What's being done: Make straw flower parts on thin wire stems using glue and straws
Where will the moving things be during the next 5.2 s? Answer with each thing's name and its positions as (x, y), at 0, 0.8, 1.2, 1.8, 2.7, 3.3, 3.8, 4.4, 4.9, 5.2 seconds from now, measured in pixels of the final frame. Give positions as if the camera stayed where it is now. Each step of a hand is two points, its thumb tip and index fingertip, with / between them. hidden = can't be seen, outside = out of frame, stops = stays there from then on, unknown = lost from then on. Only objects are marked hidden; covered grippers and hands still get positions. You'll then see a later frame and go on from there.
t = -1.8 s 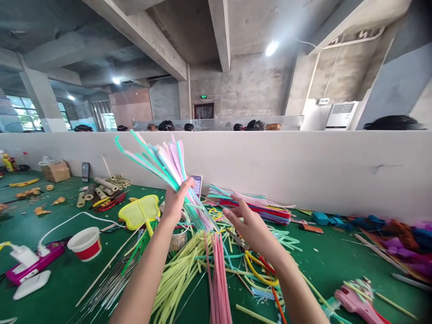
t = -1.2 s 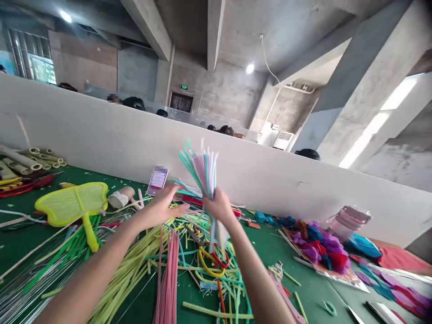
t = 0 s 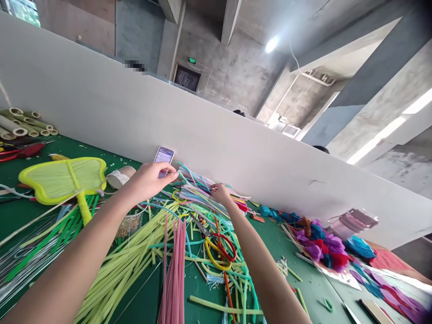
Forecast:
bunch of pastel pipe cleaners: (204, 193) (211, 199) stops
bunch of pink pipe cleaners: (173, 273) (173, 273) (173, 273) (171, 323) (165, 297) (186, 307) (179, 305) (166, 301) (170, 300) (165, 303)
bunch of pink pipe cleaners: (178, 273) (178, 273) (177, 298) (181, 322) (170, 302) (193, 313) (189, 313) (209, 322) (203, 320) outside
left hand: (180, 173)/(176, 177) (175, 171)/(172, 174) (175, 174)/(173, 176) (185, 287)/(159, 305) (183, 265)/(183, 261) (196, 281)/(195, 311) (194, 286)/(194, 279) (187, 265)/(180, 287) (193, 287)/(185, 290) (192, 286)/(185, 284)
right hand: (209, 190)/(211, 186) (205, 205)/(201, 209) (178, 256)/(192, 278) (186, 281)/(190, 287) (197, 284)/(198, 273) (207, 279)/(194, 289) (206, 272)/(191, 281) (215, 265)/(199, 282) (213, 275)/(195, 281) (213, 281)/(198, 270)

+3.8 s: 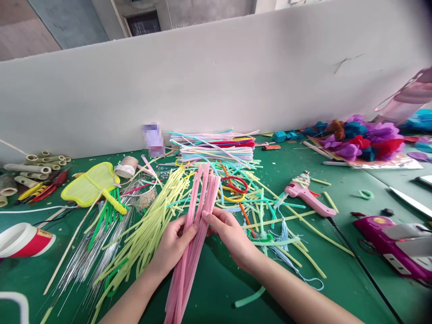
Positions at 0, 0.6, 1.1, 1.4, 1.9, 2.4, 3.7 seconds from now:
bunch of pink pipe cleaners: (188, 236) (175, 237) (183, 236) (181, 239) (193, 245) (182, 239) (196, 256)
bunch of pink pipe cleaners: (196, 238) (212, 243) (208, 242) (212, 249) (225, 257) (220, 261) (231, 266)
left hand: (200, 221)/(204, 217) (186, 210)/(189, 225) (197, 222)/(197, 226) (198, 222)/(197, 223) (205, 227)/(205, 239) (192, 215)/(194, 223) (204, 229)/(211, 243)
right hand: (202, 209)/(196, 219) (209, 201)/(205, 218) (206, 209)/(199, 218) (207, 213)/(200, 210) (209, 209)/(204, 218) (199, 221)/(191, 231) (204, 211)/(206, 222)

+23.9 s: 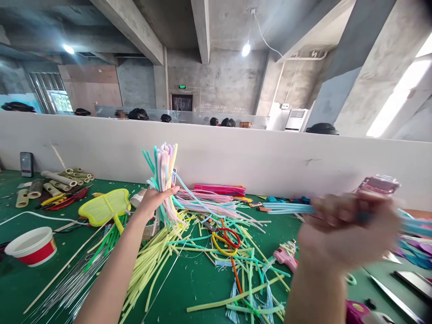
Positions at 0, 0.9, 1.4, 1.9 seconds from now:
bunch of pastel pipe cleaners: (165, 187) (158, 184) (181, 190) (196, 192)
small bunch of light blue pipe cleaners: (351, 214) (224, 193) (233, 198) (253, 196)
left hand: (179, 188)/(175, 188) (175, 184)/(171, 184) (196, 195)/(192, 196) (203, 203)/(201, 199)
right hand: (352, 187)/(339, 196) (209, 191)/(200, 199) (215, 190)/(209, 191) (215, 190)/(217, 196)

